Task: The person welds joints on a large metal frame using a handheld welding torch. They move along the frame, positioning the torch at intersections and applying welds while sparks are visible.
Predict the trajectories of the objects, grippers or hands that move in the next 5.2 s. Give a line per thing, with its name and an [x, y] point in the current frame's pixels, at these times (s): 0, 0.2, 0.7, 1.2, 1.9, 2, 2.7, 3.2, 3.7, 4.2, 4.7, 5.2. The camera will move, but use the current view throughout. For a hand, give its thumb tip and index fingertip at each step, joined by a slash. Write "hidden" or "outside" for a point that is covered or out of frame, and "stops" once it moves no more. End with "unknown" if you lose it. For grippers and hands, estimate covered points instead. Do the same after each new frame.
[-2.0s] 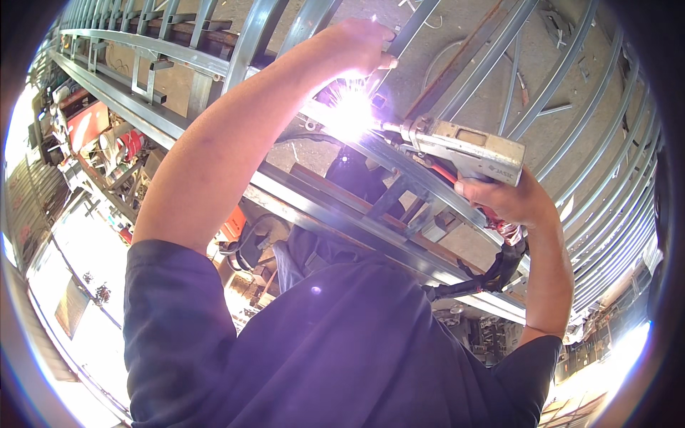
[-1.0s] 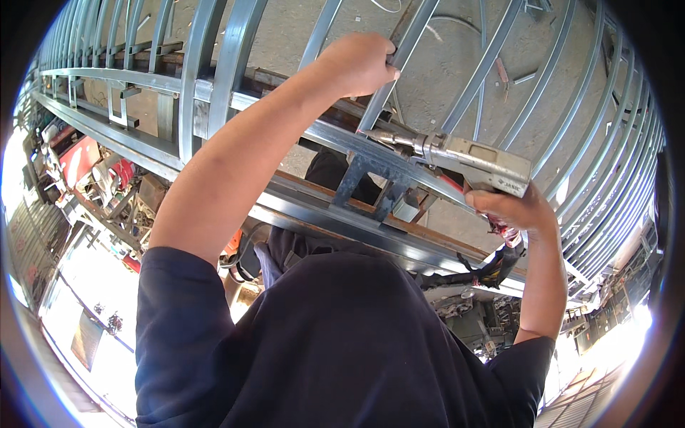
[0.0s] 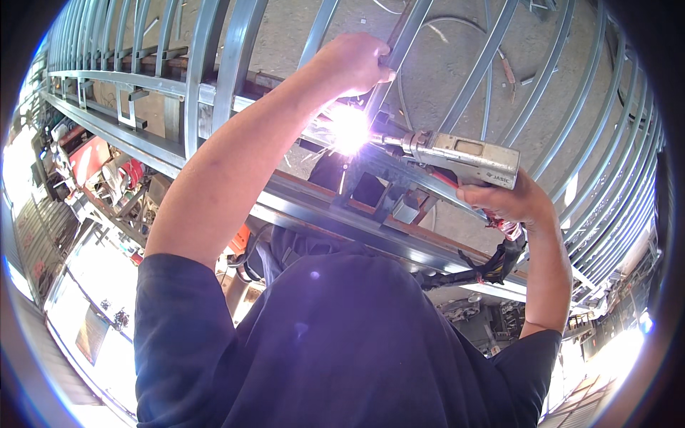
silver handheld welding torch with red grip and black cable: [471, 159] [472, 160] [475, 163] [478, 168] [550, 232] [551, 240] [509, 188] [508, 184] [508, 184] [511, 188] [511, 189] [537, 219]
left hand: [389, 76]/[382, 53] [388, 75]/[383, 54] [386, 75]/[382, 58] [388, 76]/[378, 61] [402, 57]/[389, 31] [429, 70]/[416, 41] [437, 102]/[416, 74] [438, 104]/[415, 75] [440, 105]/[415, 73] [437, 103]/[418, 75] stops
right hand: [459, 196]/[457, 161] [461, 197]/[458, 161] [463, 199]/[461, 164] [466, 203]/[463, 167] [526, 263]/[531, 244] [524, 269]/[531, 248] [497, 222]/[494, 208] [494, 221]/[493, 205] [497, 220]/[489, 193] [498, 222]/[498, 211] [500, 225]/[494, 199] [523, 248]/[522, 229]

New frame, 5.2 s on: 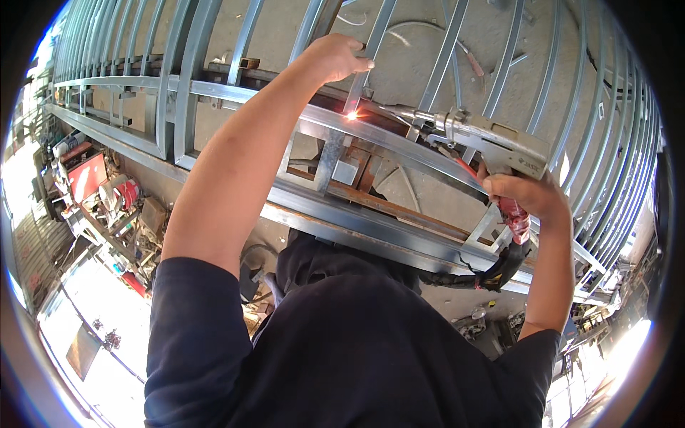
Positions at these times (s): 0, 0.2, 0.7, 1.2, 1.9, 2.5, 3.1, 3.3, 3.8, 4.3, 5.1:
silver handheld welding torch with red grip and black cable: [499, 148] [547, 173] [609, 324] hidden hidden hidden hidden hidden hidden [466, 85] [458, 86]
left hand: [373, 66]/[357, 50] [323, 14]/[317, 22] [397, 298]/[419, 272] [358, 289]/[359, 278] [473, 358]/[465, 383] outside [532, 397]/[533, 388] [560, 382]/[567, 365] [456, 278]/[454, 263] [477, 264]/[476, 241] [364, 200]/[344, 196]
right hand: [491, 185]/[486, 167] [527, 217]/[521, 200] [585, 365]/[591, 295] unknown

